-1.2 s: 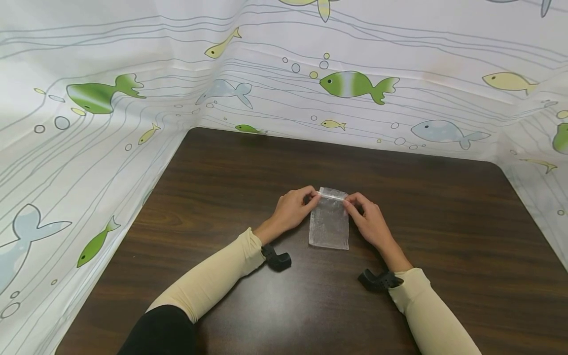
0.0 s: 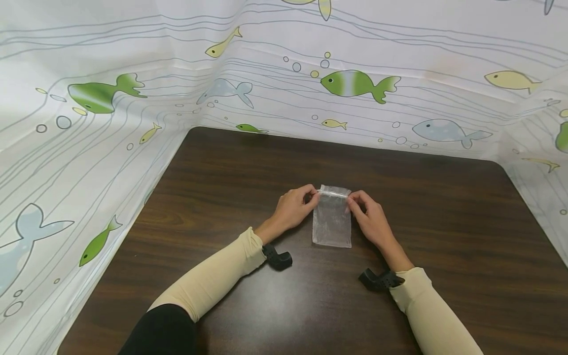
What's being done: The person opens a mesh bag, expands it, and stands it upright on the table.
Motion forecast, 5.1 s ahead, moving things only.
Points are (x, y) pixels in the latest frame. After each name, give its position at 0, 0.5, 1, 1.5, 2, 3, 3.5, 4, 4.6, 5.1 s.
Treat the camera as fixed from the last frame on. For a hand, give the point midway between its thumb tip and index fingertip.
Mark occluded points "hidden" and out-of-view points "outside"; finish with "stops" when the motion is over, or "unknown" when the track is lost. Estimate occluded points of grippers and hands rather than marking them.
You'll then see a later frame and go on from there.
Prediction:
white mesh drawstring bag: (333, 217) (330, 219) (332, 218) (336, 219) (333, 216) (332, 216) (334, 218) (335, 222) (338, 235) (337, 239)
left hand: (315, 198) (317, 198) (316, 197) (316, 197) (313, 195) (314, 193) (309, 190) (318, 192) (321, 208) (322, 211)

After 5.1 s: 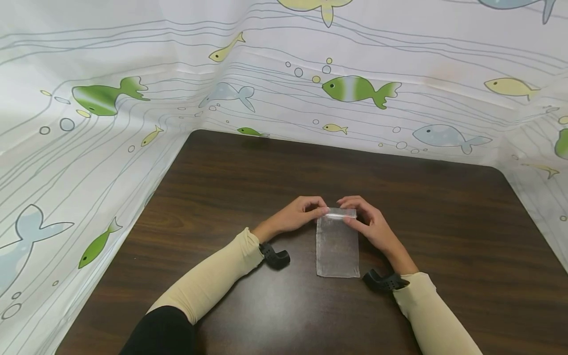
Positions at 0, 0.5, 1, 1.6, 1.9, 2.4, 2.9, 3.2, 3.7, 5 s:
white mesh drawstring bag: (338, 243) (336, 250) (339, 250) (343, 252) (340, 255) (341, 250) (337, 236) (330, 228) (332, 228) (350, 199)
left hand: (323, 215) (320, 217) (321, 218) (322, 222) (321, 223) (321, 218) (320, 208) (312, 191) (313, 208) (329, 215)
right hand: (340, 215) (349, 225) (351, 224) (348, 225) (352, 227) (348, 221) (348, 206) (351, 199) (344, 211) (360, 195)

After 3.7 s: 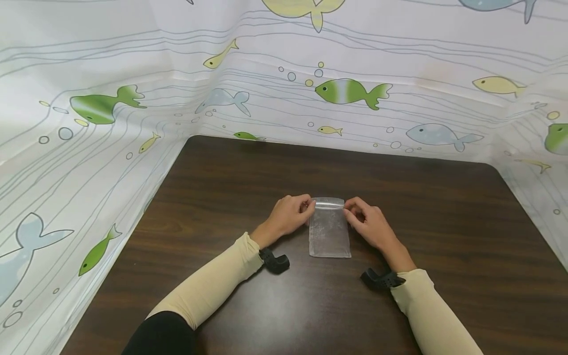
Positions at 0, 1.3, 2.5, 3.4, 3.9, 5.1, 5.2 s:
white mesh drawstring bag: (328, 228) (345, 199) (327, 188) (329, 189) (332, 190) (328, 192) (328, 193)
left hand: (309, 209) (326, 215) (315, 203) (318, 204) (317, 207) stops
right hand: (340, 211) (355, 195) (343, 211) (339, 206) stops

